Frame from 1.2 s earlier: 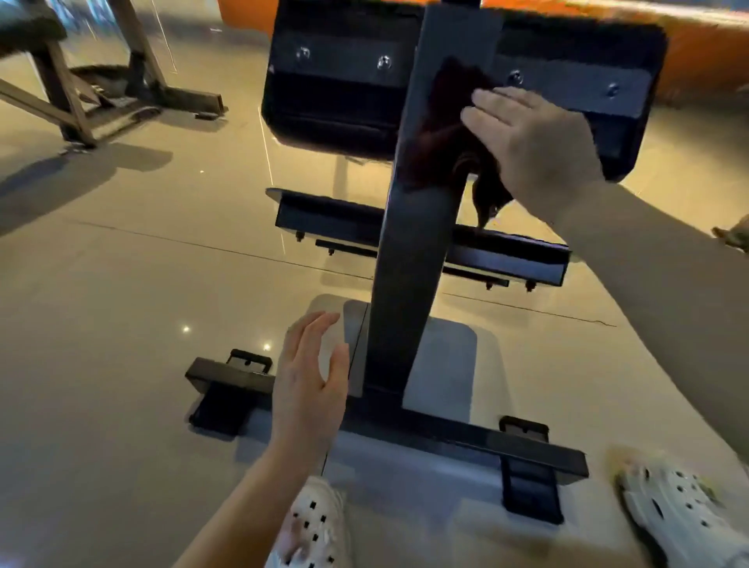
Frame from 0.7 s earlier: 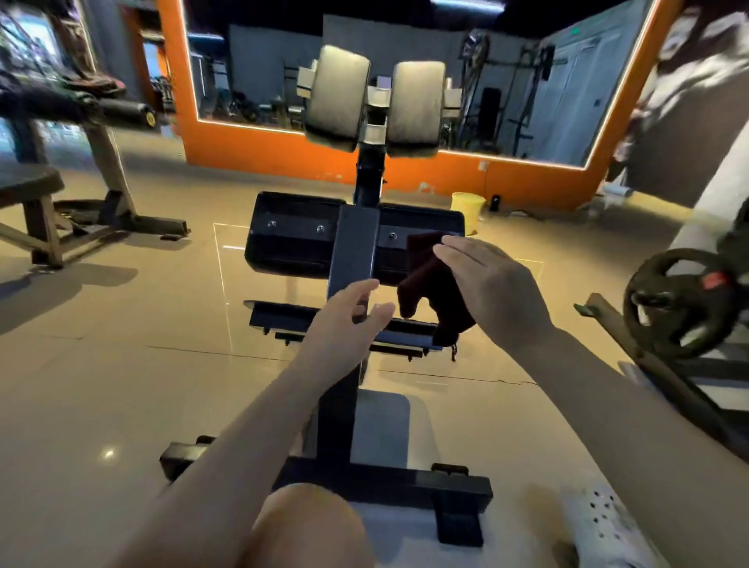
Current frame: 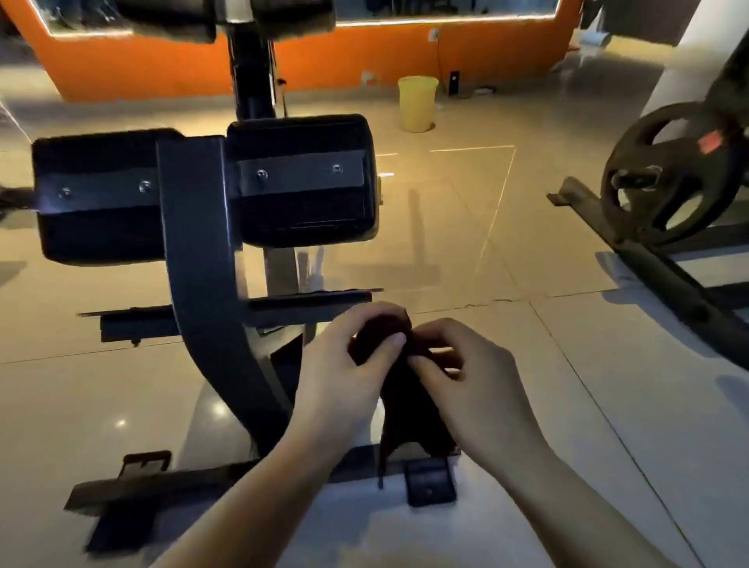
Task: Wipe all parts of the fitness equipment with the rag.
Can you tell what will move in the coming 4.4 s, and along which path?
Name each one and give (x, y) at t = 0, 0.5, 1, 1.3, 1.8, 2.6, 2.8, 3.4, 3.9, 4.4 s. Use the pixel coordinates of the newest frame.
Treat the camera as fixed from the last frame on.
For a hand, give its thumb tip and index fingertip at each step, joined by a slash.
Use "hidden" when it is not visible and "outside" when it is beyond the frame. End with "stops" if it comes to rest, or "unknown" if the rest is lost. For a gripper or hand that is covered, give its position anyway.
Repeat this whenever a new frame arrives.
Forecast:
dark maroon rag: (404, 392) (428, 367) hidden hidden outside outside outside outside outside outside
left hand: (399, 337)/(407, 310) (428, 354)/(431, 335) unknown
right hand: (409, 352)/(400, 338) (455, 386)/(442, 359) unknown

